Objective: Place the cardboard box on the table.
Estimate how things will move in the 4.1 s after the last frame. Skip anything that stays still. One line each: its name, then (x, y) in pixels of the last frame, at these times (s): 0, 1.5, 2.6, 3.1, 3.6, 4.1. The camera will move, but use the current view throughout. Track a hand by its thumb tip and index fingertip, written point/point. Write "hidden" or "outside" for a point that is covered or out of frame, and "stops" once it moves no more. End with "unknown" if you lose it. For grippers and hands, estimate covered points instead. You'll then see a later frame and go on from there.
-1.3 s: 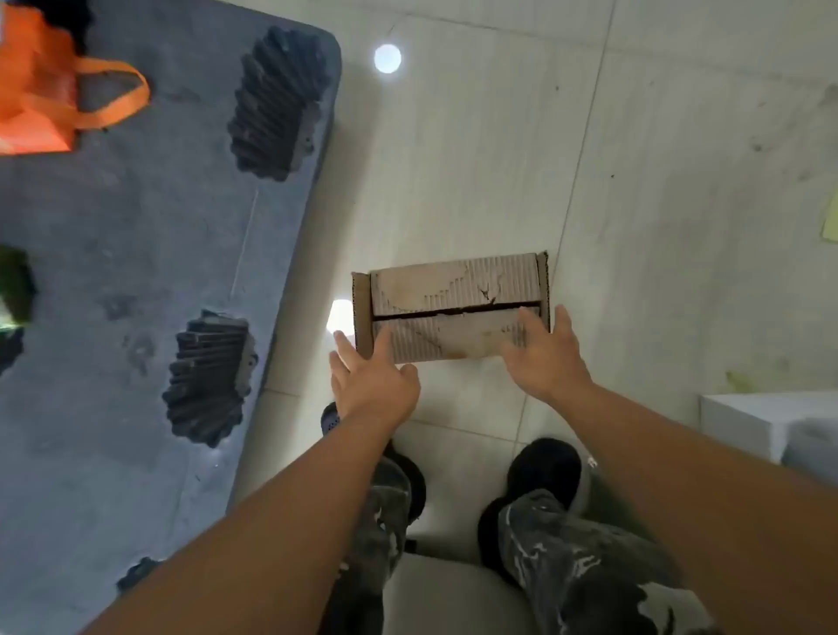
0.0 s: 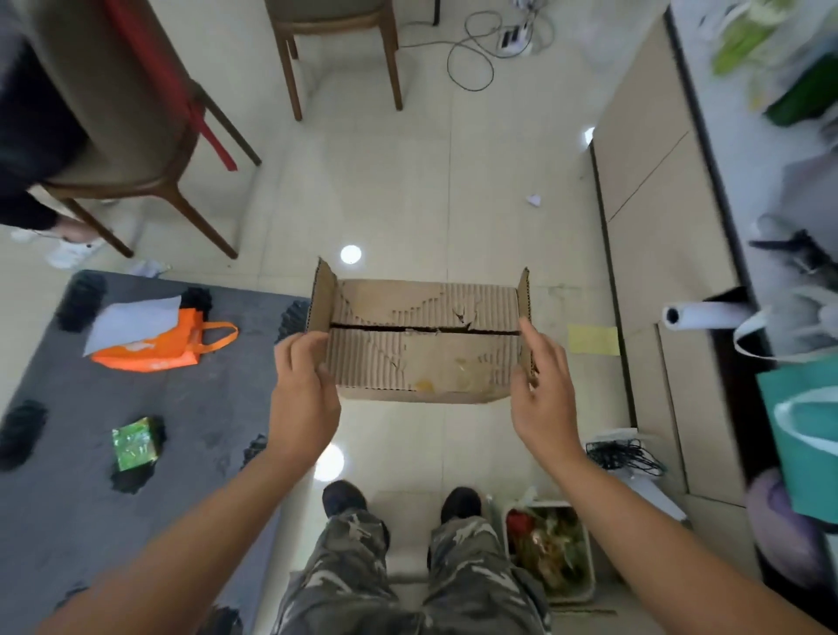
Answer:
taped brown cardboard box: (422, 338) (449, 62) outside outside outside outside
left hand: (321, 371)/(322, 339) (371, 69)/(367, 42) outside outside outside outside
right hand: (519, 366)/(528, 315) (508, 97)/(532, 85) outside outside outside outside

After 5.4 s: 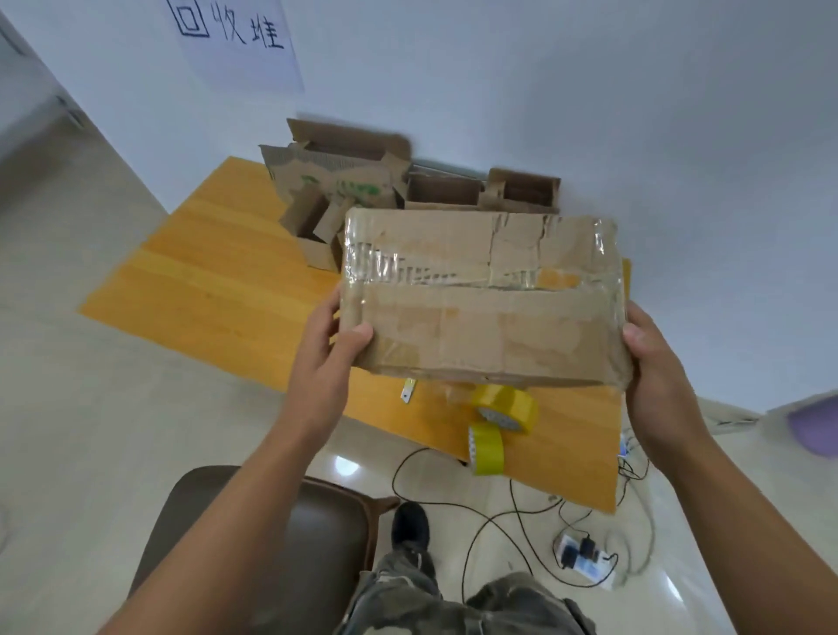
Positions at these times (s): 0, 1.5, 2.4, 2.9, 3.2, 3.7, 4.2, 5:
taped brown cardboard box: (482, 296) (288, 95) (269, 155) (163, 262) (160, 306) (193, 285) (189, 256) (218, 293)
left hand: (367, 326)/(360, 282) (223, 114)/(214, 77) (222, 180)/(206, 146) (111, 267)/(66, 231) (104, 299)/(67, 263) (151, 283)/(100, 236) (177, 271)/(146, 239) (265, 333)/(226, 299)
right hand: (624, 323)/(595, 288) (349, 143)/(370, 100) (322, 194)/(344, 158) (223, 308)/(264, 277) (202, 361)/(276, 314) (246, 315)/(270, 315) (233, 287)/(244, 280) (356, 360)/(386, 350)

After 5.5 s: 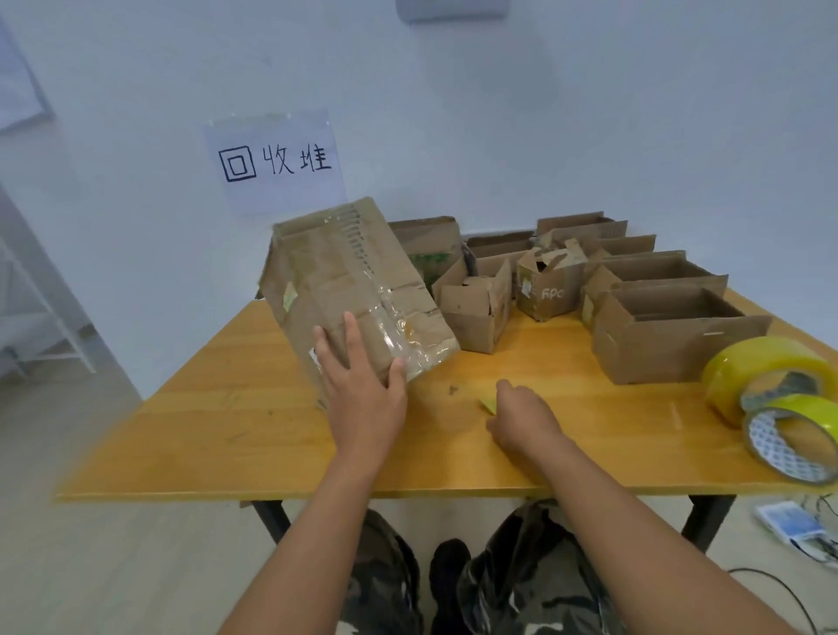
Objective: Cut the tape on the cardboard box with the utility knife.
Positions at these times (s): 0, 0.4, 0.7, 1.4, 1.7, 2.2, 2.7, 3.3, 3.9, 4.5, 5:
taped brown cardboard box: (356, 299) (333, 288) (285, 292) (298, 310) (299, 316) (302, 318) (301, 318) (299, 316) (295, 315) (278, 298) (270, 300)
yellow-green utility knife: (492, 407) (469, 326) (369, 277) (341, 276) (331, 218) (319, 231) (295, 241) (296, 252) (300, 275) (299, 291) (302, 306)
left hand: (399, 356)/(343, 311) (351, 342)/(294, 305) (298, 351)/(245, 310) (264, 247)/(228, 214) (270, 256)/(243, 218) (281, 259)/(264, 228) (276, 259)/(260, 229) (274, 255)/(256, 228) (271, 255)/(255, 231) (289, 327)/(275, 300) (287, 325)/(262, 292)
right hand: (496, 415)/(500, 402) (466, 313)/(469, 319) (372, 271)/(364, 268) (343, 260)/(338, 259) (328, 209)/(320, 208) (303, 223)/(297, 209) (284, 243)/(288, 223) (286, 253)/(286, 234) (296, 276)/(293, 260) (291, 293)/(290, 278) (291, 304)/(290, 293)

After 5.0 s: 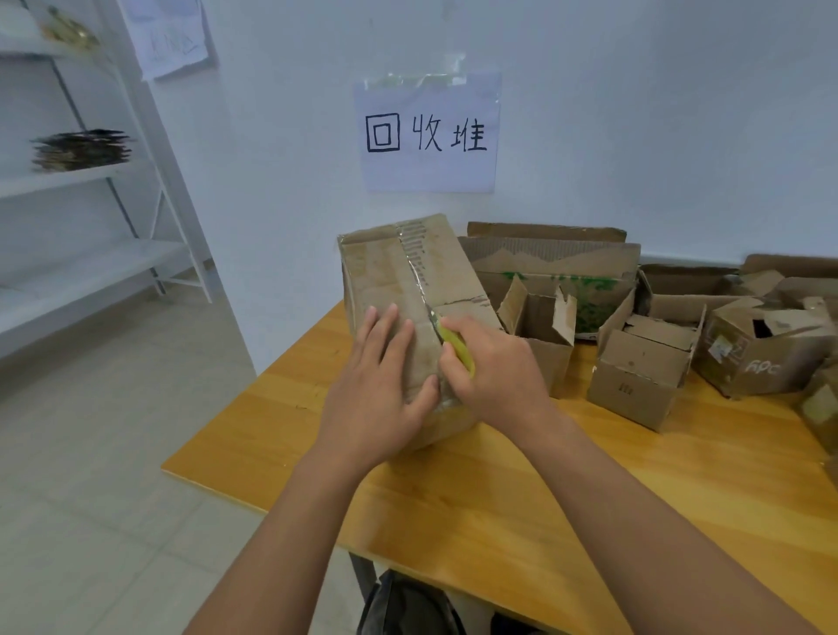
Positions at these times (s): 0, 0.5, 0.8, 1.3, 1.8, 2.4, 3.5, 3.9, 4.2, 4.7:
taped brown cardboard box: (419, 330) (413, 341) (411, 341) (399, 345) (385, 355) (384, 371) (384, 376) (383, 373) stops
yellow-green utility knife: (453, 343) (460, 361) (470, 365) (515, 361) (484, 328) (523, 328) (506, 335) (511, 362) (509, 356) (512, 354)
left hand: (438, 372)/(407, 314) (419, 344)/(393, 300) (418, 343)/(392, 299) (412, 335)/(393, 311) (415, 338)/(425, 315) (419, 342)/(436, 326) (453, 345)/(456, 340) (452, 331)/(451, 334) (454, 328)/(451, 332) (471, 394)/(465, 318)
right hand: (446, 343)/(441, 322) (449, 361)/(442, 343) (459, 367)/(450, 353) (506, 360)/(493, 344) (479, 329)/(473, 309) (516, 322)/(510, 308) (497, 332)/(485, 313) (493, 364)/(502, 339) (496, 352)/(494, 333) (499, 353)/(496, 334)

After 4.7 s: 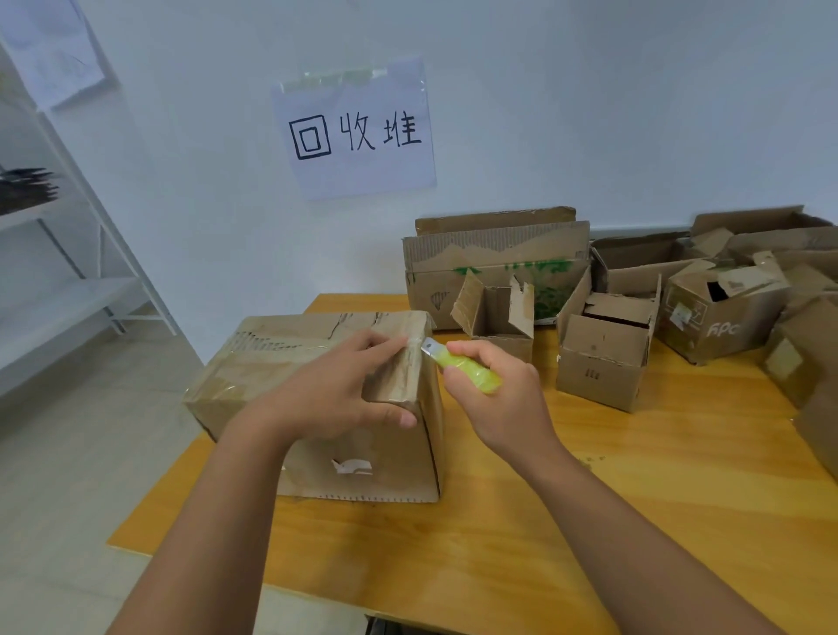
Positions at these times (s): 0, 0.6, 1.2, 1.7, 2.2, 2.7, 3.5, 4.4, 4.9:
taped brown cardboard box: (325, 403) (323, 405) (321, 408) (354, 398) (356, 412) stops
yellow-green utility knife: (461, 365) (466, 387) (511, 377) (462, 335) (465, 340) (479, 338) (476, 341) (478, 364) (476, 361)
left hand: (419, 418)/(410, 331) (423, 417)/(406, 322) (429, 394)/(412, 331) (409, 378)/(421, 365) (404, 381)/(399, 398) (410, 363)/(418, 339) (418, 359)/(412, 356) (414, 368)/(412, 355) (415, 371)/(432, 352)
right hand: (446, 367)/(443, 345) (452, 390)/(444, 368) (496, 377)/(488, 354) (438, 352)/(436, 329) (440, 354)/(437, 331) (454, 348)/(453, 325) (456, 349)/(457, 321) (478, 351)/(465, 359) (472, 351)/(459, 365)

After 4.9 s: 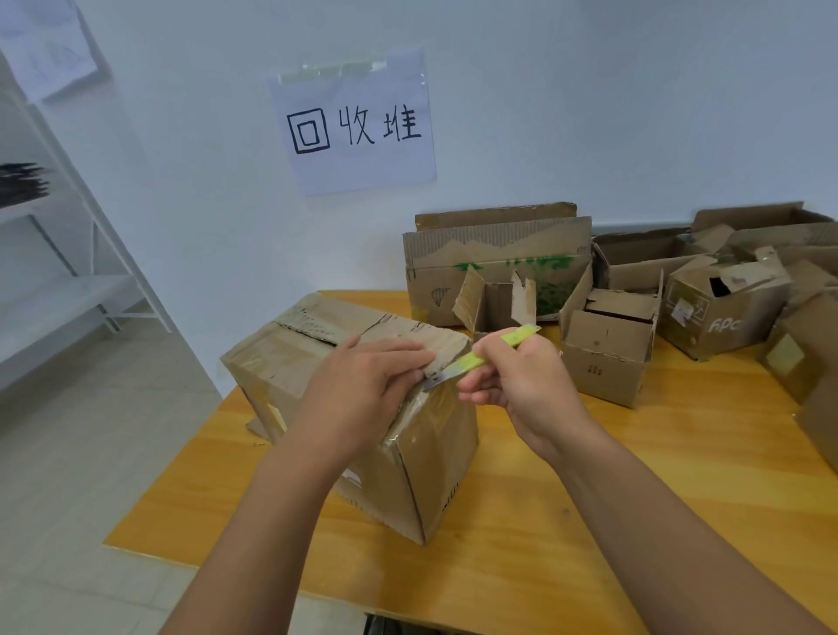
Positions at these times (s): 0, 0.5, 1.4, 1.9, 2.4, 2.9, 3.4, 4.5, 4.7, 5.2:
taped brown cardboard box: (359, 410) (359, 409) (359, 409) (366, 413) (295, 438) (276, 437) (289, 423) (320, 415) (322, 413) (324, 405)
yellow-green utility knife: (481, 356) (507, 335) (529, 327) (520, 304) (408, 365) (402, 329) (415, 360) (430, 340) (453, 346) (463, 384)
left hand: (419, 366)/(437, 347) (415, 358)/(431, 338) (423, 362)/(423, 295) (380, 424)/(402, 385) (407, 402)/(349, 372) (298, 406)/(281, 366) (346, 383)/(369, 361) (388, 385)/(390, 370) (375, 369)/(386, 366) (384, 354)/(395, 354)
right hand: (476, 347)/(464, 360) (503, 328)/(487, 345) (530, 319)/(518, 323) (526, 292)/(507, 281) (393, 372)/(383, 335) (389, 330)/(378, 304) (399, 374)/(384, 336) (417, 357)/(401, 338) (442, 361)/(431, 325) (458, 385)/(444, 358)

